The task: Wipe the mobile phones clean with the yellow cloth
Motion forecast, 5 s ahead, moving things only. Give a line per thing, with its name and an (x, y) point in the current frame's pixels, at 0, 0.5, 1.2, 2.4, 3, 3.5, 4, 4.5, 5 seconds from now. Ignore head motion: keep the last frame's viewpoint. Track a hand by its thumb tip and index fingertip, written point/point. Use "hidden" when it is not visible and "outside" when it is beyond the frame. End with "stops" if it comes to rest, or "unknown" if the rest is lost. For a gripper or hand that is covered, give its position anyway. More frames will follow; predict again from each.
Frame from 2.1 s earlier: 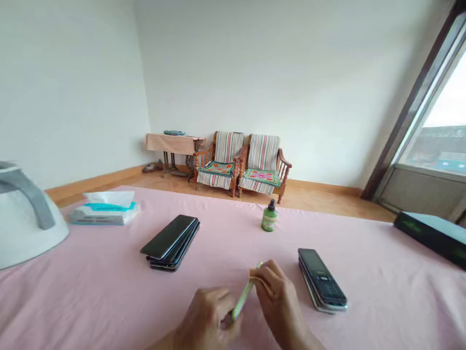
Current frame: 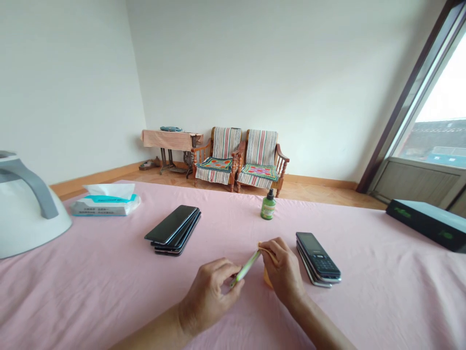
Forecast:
white and green keypad phone: (247, 267) (249, 263) (254, 265) (246, 264) (247, 270) (254, 272) stops
yellow cloth: (267, 276) (263, 276) (267, 293) (252, 277) (250, 282) (267, 268) (268, 267) (266, 269) (273, 265)
left hand: (238, 280)/(246, 277) (241, 283)/(248, 278) (253, 303)/(255, 270) (245, 272)/(241, 235) (233, 266)/(245, 264) (236, 268)/(246, 267) (236, 269)/(246, 272) stops
right hand: (263, 249)/(257, 249) (259, 250)/(253, 251) (256, 269)/(255, 275) (258, 278)/(245, 283) (259, 282)/(247, 289) (270, 268)/(260, 273) (270, 268)/(263, 272) (270, 269)/(262, 271) (276, 266)/(269, 271)

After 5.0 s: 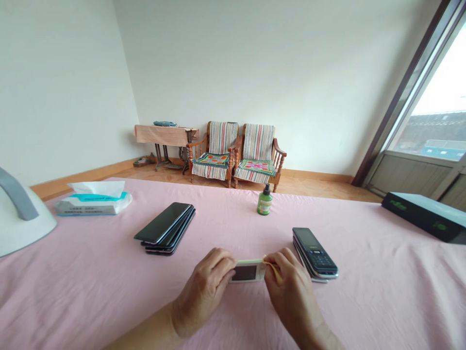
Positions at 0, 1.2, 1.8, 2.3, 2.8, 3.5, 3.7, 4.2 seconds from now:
white and green keypad phone: (252, 271) (247, 272) (242, 273) (250, 274) (250, 273) (254, 271) (253, 271) (250, 259)
yellow cloth: (269, 263) (257, 267) (242, 272) (268, 263) (279, 306) (284, 295) (281, 301) (277, 298)
left hand: (232, 269)/(242, 272) (231, 269)/(242, 272) (230, 270)/(237, 257) (230, 274)/(240, 267) (231, 272)/(241, 274) (231, 271)/(241, 270) (231, 271)/(240, 270) (227, 264)/(237, 263)
right hand: (272, 264)/(265, 269) (261, 267)/(252, 272) (244, 274)/(231, 270) (269, 265)/(261, 267) (273, 265)/(266, 266) (278, 257)/(276, 259) (275, 263)/(270, 265) (274, 262)/(269, 262)

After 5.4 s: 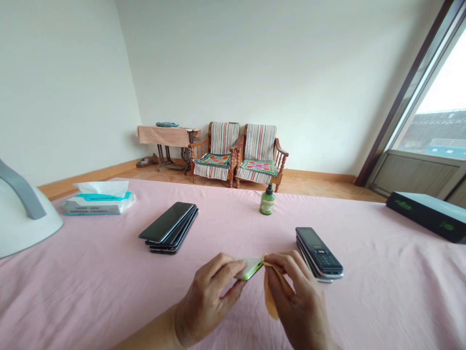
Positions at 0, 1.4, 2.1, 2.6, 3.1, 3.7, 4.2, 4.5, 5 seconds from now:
white and green keypad phone: (248, 267) (247, 264) (247, 264) (246, 265) (246, 263) (246, 262) (243, 259) (246, 260) (250, 261)
yellow cloth: (270, 295) (262, 270) (262, 273) (259, 277) (259, 277) (259, 278) (274, 303) (271, 298) (243, 276)
left hand: (242, 280)/(250, 266) (239, 276)/(249, 263) (240, 274)/(251, 263) (240, 273)/(252, 263) (241, 273)/(251, 263) (240, 272)/(251, 263) (234, 264)/(241, 253) (237, 268)/(245, 256) (241, 276)/(252, 263)
right hand: (272, 270)/(264, 264) (269, 276)/(257, 274) (270, 278)/(258, 278) (268, 280)/(256, 280) (268, 279)/(255, 279) (266, 282)/(254, 283) (275, 271)/(268, 271) (271, 272)/(263, 268) (255, 290)/(240, 278)

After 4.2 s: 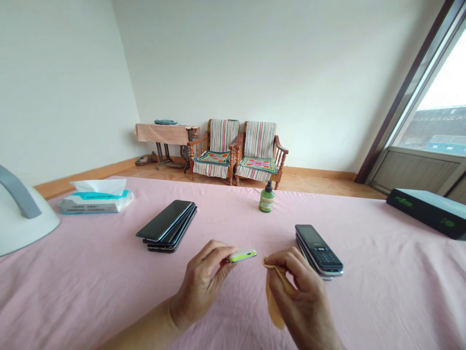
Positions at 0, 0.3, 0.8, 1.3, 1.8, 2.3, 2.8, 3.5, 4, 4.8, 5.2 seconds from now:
white and green keypad phone: (242, 257) (245, 258) (248, 259) (246, 261) (245, 258) (247, 263) (250, 263) (251, 262) (244, 262) (242, 265) (229, 268)
yellow cloth: (273, 301) (269, 297) (241, 274) (255, 267) (262, 302) (270, 306) (275, 310) (279, 283) (258, 281) (252, 280) (238, 262)
left hand: (233, 262)/(240, 251) (236, 266)/(244, 254) (239, 274)/(251, 261) (240, 273)/(251, 262) (237, 262)/(242, 255) (245, 275)/(249, 263) (240, 274)/(247, 273) (233, 267)/(238, 269) (232, 266)/(237, 269) (232, 267)/(235, 277) (222, 261)/(220, 266)
right hand: (274, 269)/(267, 269) (270, 270)/(262, 267) (254, 289)/(238, 276) (262, 278)/(248, 274) (260, 262)/(255, 257) (265, 262)/(254, 257) (267, 265)/(258, 259) (275, 248)/(272, 251) (259, 264)/(247, 258) (258, 267)/(244, 260) (242, 262)/(233, 272)

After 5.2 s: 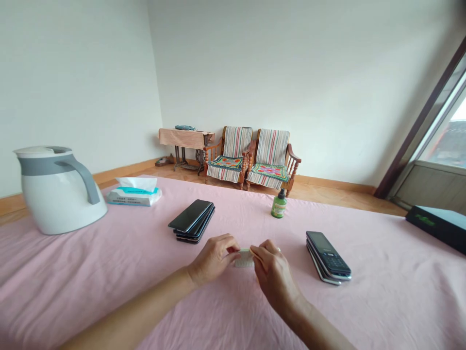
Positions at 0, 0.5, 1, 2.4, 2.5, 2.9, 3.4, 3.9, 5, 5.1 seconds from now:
white and green keypad phone: (246, 259) (255, 255) (255, 256) (256, 256) (257, 257) (261, 257) (257, 256) (258, 256) (262, 252) (262, 253)
yellow cloth: (254, 255) (265, 282) (260, 254) (261, 255) (265, 254) (274, 254) (259, 255) (261, 256) (291, 286) (289, 288)
left hand: (240, 252)/(239, 256) (248, 250)/(248, 252) (250, 252)/(248, 255) (250, 254)/(247, 251) (250, 255)/(247, 252) (249, 256)/(252, 251) (249, 255)/(254, 252) (249, 256)/(253, 256) (244, 253)/(250, 250) (244, 252)/(249, 249)
right hand: (258, 255)/(249, 262) (269, 261)/(259, 262) (266, 259)/(255, 259) (265, 258)/(256, 261) (268, 257)/(260, 262) (276, 255)/(266, 256) (266, 259)/(255, 258) (269, 259)/(258, 260) (289, 257)/(281, 261) (290, 260)/(283, 266)

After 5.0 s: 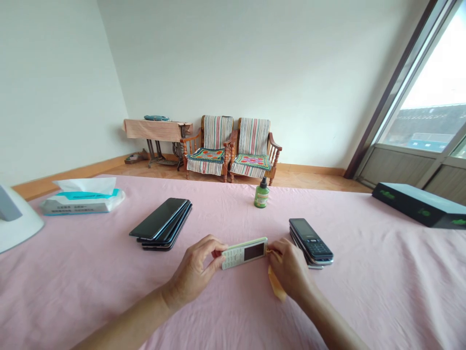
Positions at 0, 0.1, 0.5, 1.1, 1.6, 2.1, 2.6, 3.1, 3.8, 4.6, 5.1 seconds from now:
white and green keypad phone: (244, 253) (243, 253) (244, 253) (237, 257) (234, 254) (233, 257) (232, 257) (229, 249) (228, 258) (228, 267) (230, 268)
yellow cloth: (276, 283) (275, 284) (275, 284) (252, 258) (256, 256) (251, 254) (247, 261) (259, 265) (261, 297) (262, 300) (263, 301)
left hand: (223, 256)/(229, 252) (223, 256)/(229, 252) (224, 256)/(229, 252) (231, 268)/(236, 261) (224, 264)/(231, 254) (225, 266)/(233, 259) (223, 266)/(232, 260) (223, 255)/(225, 250) (218, 239)/(214, 249) (230, 256)/(221, 253) (215, 238)/(218, 255)
right hand: (273, 252)/(265, 257) (274, 254)/(267, 261) (272, 252)/(266, 258) (255, 262)/(244, 249) (261, 257)/(253, 253) (255, 263)/(244, 259) (253, 265)/(243, 263) (255, 257)/(247, 259) (240, 265)/(234, 268) (239, 277)/(238, 277) (241, 276)/(240, 281)

